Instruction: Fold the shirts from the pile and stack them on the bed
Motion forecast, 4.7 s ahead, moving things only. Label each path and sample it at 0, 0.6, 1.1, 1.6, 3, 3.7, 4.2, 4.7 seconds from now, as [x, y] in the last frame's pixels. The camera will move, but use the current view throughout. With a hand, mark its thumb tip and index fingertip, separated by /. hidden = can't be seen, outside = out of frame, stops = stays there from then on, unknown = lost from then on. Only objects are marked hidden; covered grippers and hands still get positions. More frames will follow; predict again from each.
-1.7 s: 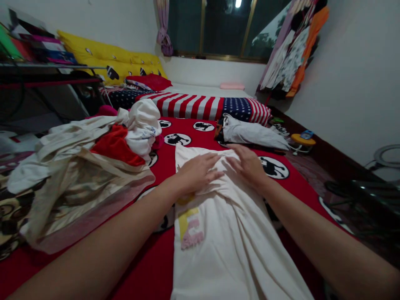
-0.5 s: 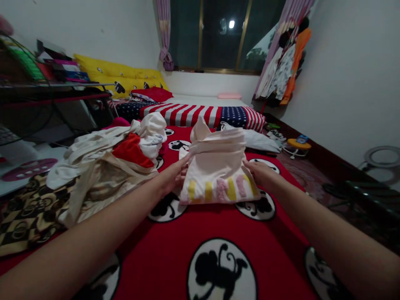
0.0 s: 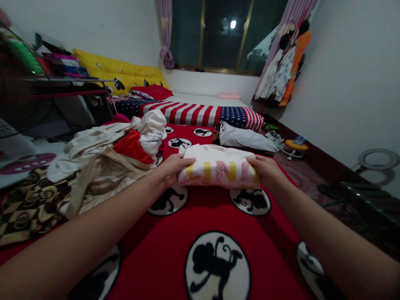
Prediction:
white T-shirt with yellow and pink lettering: [219, 166] [221, 240] [210, 232] [208, 240] [216, 232] [215, 234] stops
left hand: [201, 163]/[200, 159] [173, 212]/[174, 217] [177, 182]/[176, 187] [184, 197]/[182, 207] [178, 182]/[182, 164] [231, 173]/[222, 175] [216, 167]/[213, 155] [212, 161]/[215, 140]
right hand: [244, 161]/[244, 159] [255, 200]/[257, 203] [195, 194]/[186, 187] [198, 180]/[201, 182] [249, 191]/[248, 188] [233, 179]/[231, 176] [230, 187]/[220, 174] [222, 165]/[211, 174]

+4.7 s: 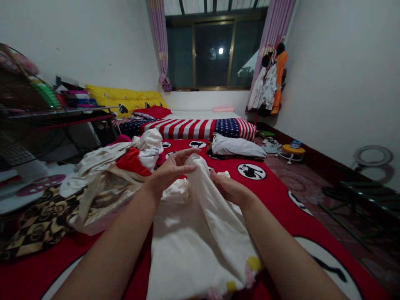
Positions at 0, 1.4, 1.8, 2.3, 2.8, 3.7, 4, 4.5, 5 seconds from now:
left hand: [196, 167]/[200, 150] [176, 195]/[177, 192] [178, 214]/[185, 215] [183, 215]/[190, 217] [182, 222]/[192, 222] [168, 179]/[162, 175] [172, 189]/[166, 176] [205, 174]/[205, 165] [213, 172]/[210, 172]
right hand: [207, 170]/[200, 180] [221, 181]/[221, 181] [214, 175]/[212, 172] [197, 183]/[193, 185] [200, 191]/[188, 190] [221, 174]/[223, 175] [221, 181]/[229, 184] [218, 177]/[219, 173] [219, 170]/[222, 173]

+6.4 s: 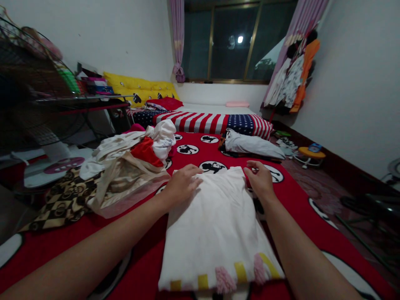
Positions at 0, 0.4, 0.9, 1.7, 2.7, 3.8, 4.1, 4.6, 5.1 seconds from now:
white T-shirt with yellow and pink lettering: [216, 227] [216, 224] [213, 226] [216, 226] [219, 196] [208, 191] stops
left hand: [201, 182]/[204, 174] [203, 207]/[206, 188] [171, 289]/[190, 245] [193, 179]/[195, 162] [216, 189]/[212, 173] [191, 166]/[187, 158] [189, 169]/[192, 168] [190, 171]/[192, 164] [186, 167]/[187, 159]
right hand: [244, 168]/[245, 163] [239, 183]/[238, 178] [270, 247]/[277, 255] [234, 178]/[232, 171] [222, 167]/[218, 159] [196, 164]/[200, 165] [196, 166]/[202, 168] [197, 155]/[204, 156] [203, 150]/[204, 149]

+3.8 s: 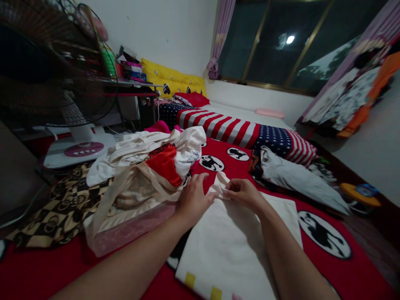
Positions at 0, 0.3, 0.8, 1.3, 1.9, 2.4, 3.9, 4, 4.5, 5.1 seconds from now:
white T-shirt with yellow and pink lettering: [234, 242] [235, 245] [235, 245] [234, 244] [235, 248] [244, 253] [271, 225] [271, 238] [274, 244] [270, 242]
left hand: [216, 193]/[212, 180] [213, 197]/[217, 197] [212, 199]/[217, 190] [209, 192]/[212, 181] [228, 209]/[227, 189] [228, 209]/[227, 191] [194, 168]/[203, 172] [198, 170]/[204, 172] [271, 235]/[276, 230] [269, 232]/[254, 198]
right hand: [223, 193]/[228, 194] [224, 199]/[230, 201] [230, 186]/[237, 188] [237, 176]/[237, 173] [228, 185]/[226, 186] [257, 208]/[255, 194] [347, 242]/[343, 236] [353, 258]/[351, 249] [281, 219]/[272, 200] [279, 222]/[288, 210]

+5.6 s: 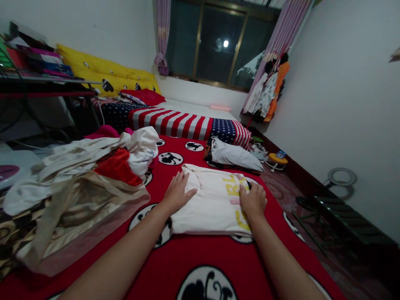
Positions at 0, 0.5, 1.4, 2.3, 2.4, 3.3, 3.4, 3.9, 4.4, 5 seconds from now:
white T-shirt with yellow and pink lettering: [212, 202] [218, 202] [238, 147] [236, 157] stops
white shirt with teal detail: [62, 164] [62, 164] [62, 164] [62, 164] [62, 164] [60, 166] [58, 166] [88, 162] [198, 248] [161, 255]
crumpled white garment: [143, 148] [143, 148] [143, 148] [143, 148] [143, 148] [143, 148] [143, 148] [143, 148] [143, 148] [175, 191]
left hand: [195, 190]/[190, 175] [195, 190]/[190, 176] [190, 181]/[188, 171] [191, 195]/[195, 187] [188, 191]/[191, 185] [110, 149]/[103, 148] [105, 157]/[90, 149] [166, 147]/[169, 151] [221, 221]/[229, 211] [163, 221]/[181, 183]
right hand: [243, 185]/[249, 183] [242, 186]/[244, 180] [257, 129]/[260, 126] [190, 212]/[187, 203] [191, 212]/[188, 204] [191, 213]/[187, 205] [191, 213]/[187, 205] [203, 197]/[199, 189] [202, 209]/[199, 201] [193, 233]/[188, 229]

